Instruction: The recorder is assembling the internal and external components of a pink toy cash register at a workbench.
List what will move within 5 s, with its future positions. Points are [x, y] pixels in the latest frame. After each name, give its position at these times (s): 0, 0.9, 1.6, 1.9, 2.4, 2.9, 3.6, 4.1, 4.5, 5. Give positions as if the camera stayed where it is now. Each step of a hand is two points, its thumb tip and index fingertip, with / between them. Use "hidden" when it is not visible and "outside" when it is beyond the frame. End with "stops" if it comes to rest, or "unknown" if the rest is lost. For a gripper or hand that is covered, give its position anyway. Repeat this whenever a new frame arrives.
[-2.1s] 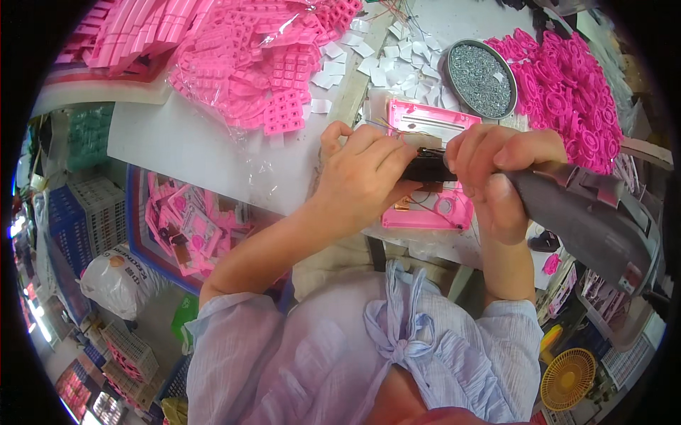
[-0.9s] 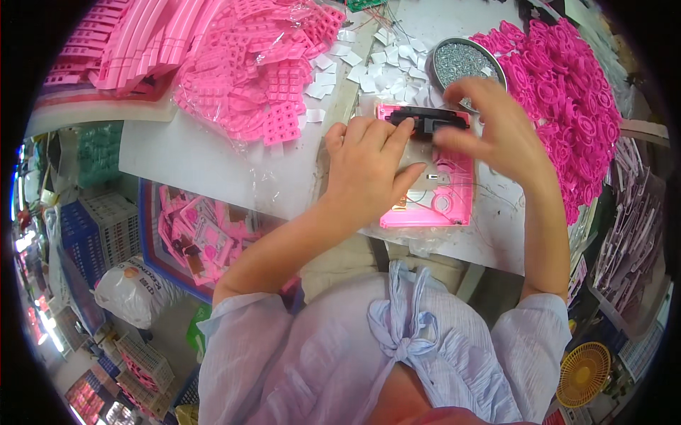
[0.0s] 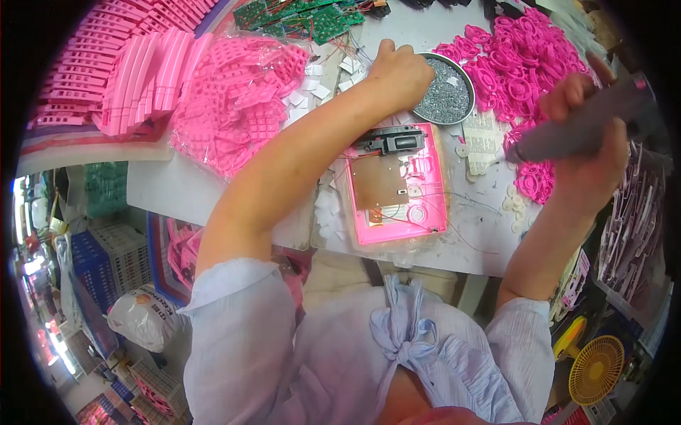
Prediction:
gray electric screwdriver: [580, 127] [577, 197] [506, 77] [480, 64] [602, 83] stops
pink toy panel with circuit board: [396, 185] [396, 185] [396, 185] [400, 191] [245, 292] hidden hidden hidden hidden hidden
black plastic roller module: [389, 140] [389, 140] [406, 139] [406, 140] [228, 272] hidden hidden hidden hidden hidden
magenta plastic knob: hidden hidden hidden hidden hidden [435, 169] [416, 188] [410, 192] stops
pink toy front panel: hidden hidden hidden hidden hidden hidden hidden [129, 90] [364, 111] [378, 222]
left hand: [420, 87]/[417, 85] [411, 194]/[416, 185] [395, 155]/[396, 142] [393, 155]/[398, 129] [215, 284]/[212, 251] [438, 164]/[433, 150] [403, 235]/[408, 208] [135, 89]/[110, 88] [333, 200]/[316, 149] [338, 190]/[287, 116]
right hand: [595, 118]/[585, 58] [518, 195]/[528, 96] [422, 89]/[429, 72] [401, 99]/[402, 70] [495, 85]/[503, 66] [455, 177]/[460, 149] [424, 177]/[425, 171] [437, 186]/[436, 168] [386, 233]/[388, 156] [579, 201]/[589, 190]

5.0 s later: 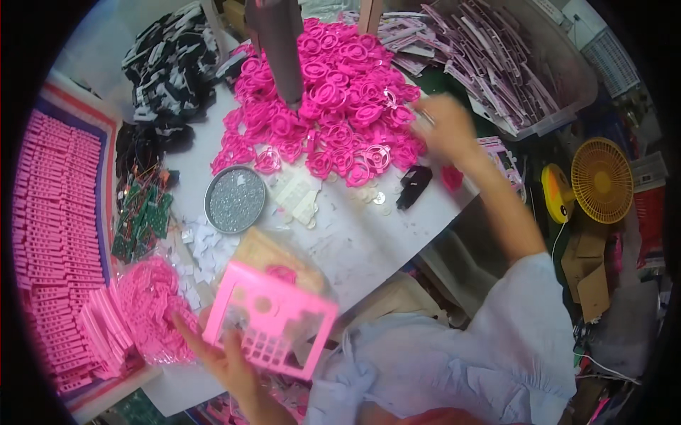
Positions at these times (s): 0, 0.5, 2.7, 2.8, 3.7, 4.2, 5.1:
pink toy front panel: [271, 319] [280, 305] [242, 274] [243, 275] [252, 288] [252, 299] [234, 285]
printed cartoon face card: hidden [487, 56] [246, 312] [247, 313] [250, 318] [253, 313] [240, 294]
left hand: [227, 325]/[173, 310] [222, 308]/[228, 299] [248, 311]/[196, 304] [249, 310]/[198, 303] [248, 315]/[205, 304] [239, 310]/[201, 305] [177, 294]/[195, 293]
right hand: [415, 123]/[415, 105] [508, 57]/[508, 50] [260, 316]/[235, 278] [261, 317]/[235, 280] [266, 326]/[241, 293] [268, 315]/[245, 288] [298, 297]/[285, 280]

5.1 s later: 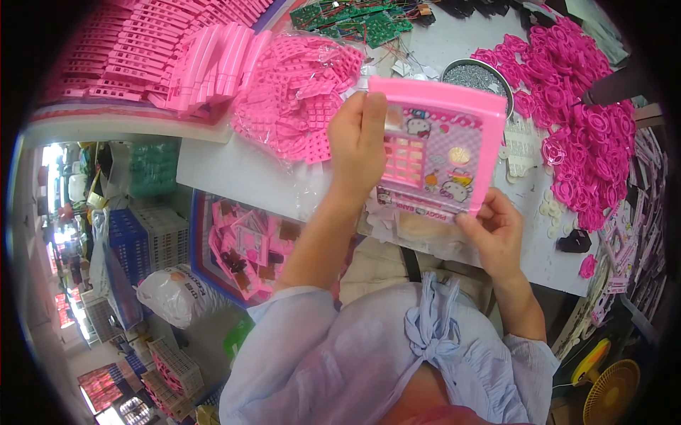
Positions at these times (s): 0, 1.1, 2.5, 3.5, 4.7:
gray electric screwdriver: [619, 85] [619, 85] [619, 85] [619, 85] [614, 122]
pink toy front panel: [431, 149] [452, 176] [447, 195] [452, 197] [447, 194]
printed cartoon face card: [428, 161] [446, 199] hidden hidden hidden
left hand: [370, 95]/[381, 113] [393, 173]/[402, 151] [429, 257]/[450, 224] [426, 258]/[433, 228] [500, 101]/[505, 101]
right hand: [462, 218]/[464, 193] [487, 199]/[493, 177] [505, 157]/[496, 146] [472, 209]/[476, 204] [632, 97]/[620, 80]

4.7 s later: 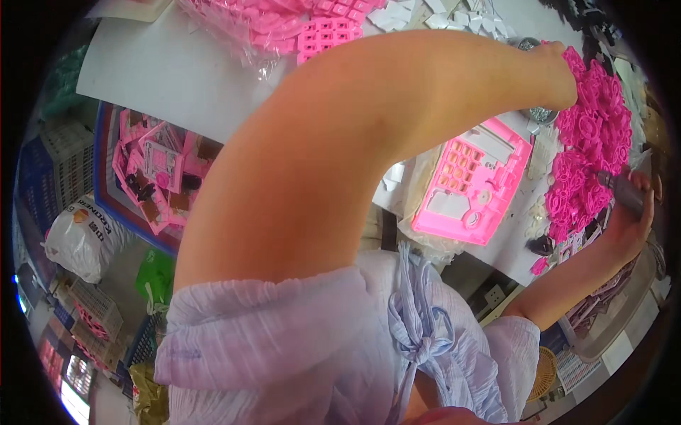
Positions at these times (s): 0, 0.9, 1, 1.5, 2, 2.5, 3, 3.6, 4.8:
gray electric screwdriver: [628, 194] [596, 329] [598, 324] [602, 288] [605, 259] [631, 234] [624, 236] hidden hidden
pink rubber keypad: hidden hidden hidden hidden hidden hidden hidden [488, 56] [524, 152]
left hand: [544, 97]/[545, 99] [461, 249]/[481, 243] [464, 247]/[483, 241] [448, 232]/[470, 206] [459, 218]/[471, 204] outside outside [472, 28]/[475, 33] [479, 139]/[495, 94]
right hand: [652, 197]/[650, 177] [559, 367]/[580, 337] [558, 366]/[578, 335] [567, 263]/[571, 240] [563, 247]/[569, 217] [622, 209]/[636, 194] [617, 215]/[631, 207] [486, 101]/[514, 60] [514, 171]/[550, 143]

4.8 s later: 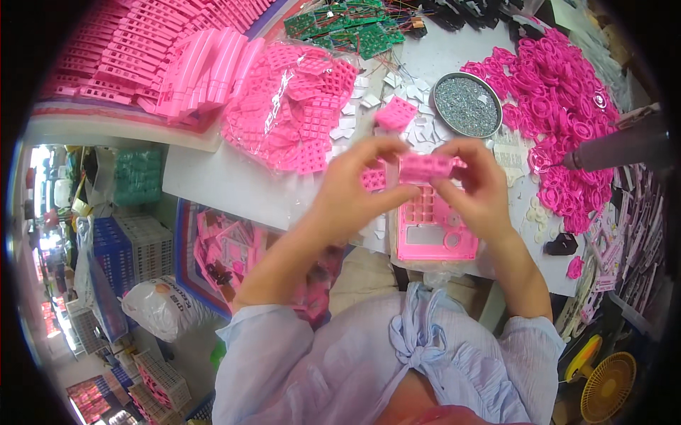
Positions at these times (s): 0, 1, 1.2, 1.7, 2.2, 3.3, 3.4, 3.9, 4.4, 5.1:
pink rubber keypad: [428, 168] [432, 230] [422, 203] hidden hidden [427, 208] stops
brown and green wired circuit board: hidden hidden hidden hidden [377, 31] [376, 173] [379, 173] [379, 172] [394, 175] [416, 179]
left hand: [399, 178]/[393, 145] [372, 243]/[379, 216] [360, 226]/[368, 205] [332, 132]/[338, 119] [377, 34]/[372, 22] [373, 181]/[388, 163] [370, 180]/[388, 160] [366, 178]/[394, 161] [369, 169]/[394, 179] [405, 183]/[419, 168]
right hand: [436, 185]/[440, 149] [449, 234]/[439, 219] [428, 197]/[422, 186] [420, 263]/[415, 202] [414, 272]/[407, 210] [485, 148]/[455, 137] [466, 146]/[448, 136] [448, 141]/[434, 129] [458, 237]/[454, 218] [445, 216]/[444, 204]

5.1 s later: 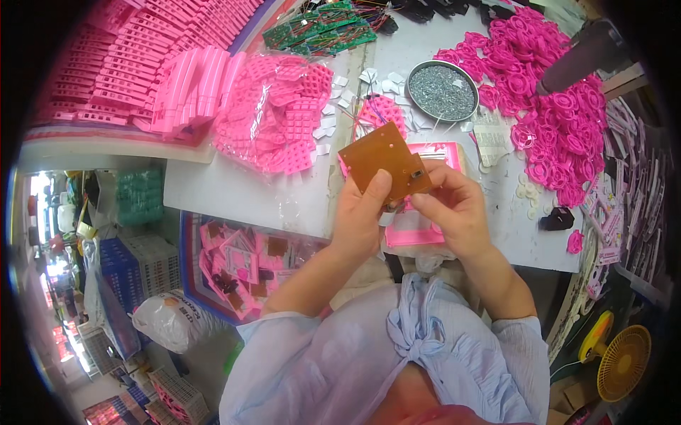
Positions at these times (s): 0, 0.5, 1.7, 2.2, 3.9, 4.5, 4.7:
gray electric screwdriver: [582, 58] [582, 58] [582, 58] [582, 58] [559, 193] [527, 192] [519, 183]
brown and green wired circuit board: [385, 165] [423, 242] [400, 188] [400, 187] [411, 185] stops
left hand: [378, 170]/[393, 155] [420, 258]/[433, 241] [398, 239]/[396, 207] [407, 250]/[402, 207] [435, 213]/[436, 205] [428, 218]/[423, 210] [418, 207]/[407, 200]
right hand: [422, 197]/[420, 187] [505, 275]/[512, 213] [411, 170]/[410, 139] [416, 224]/[411, 186] [519, 195]/[519, 150] [476, 206]/[484, 172] [446, 189]/[457, 164]

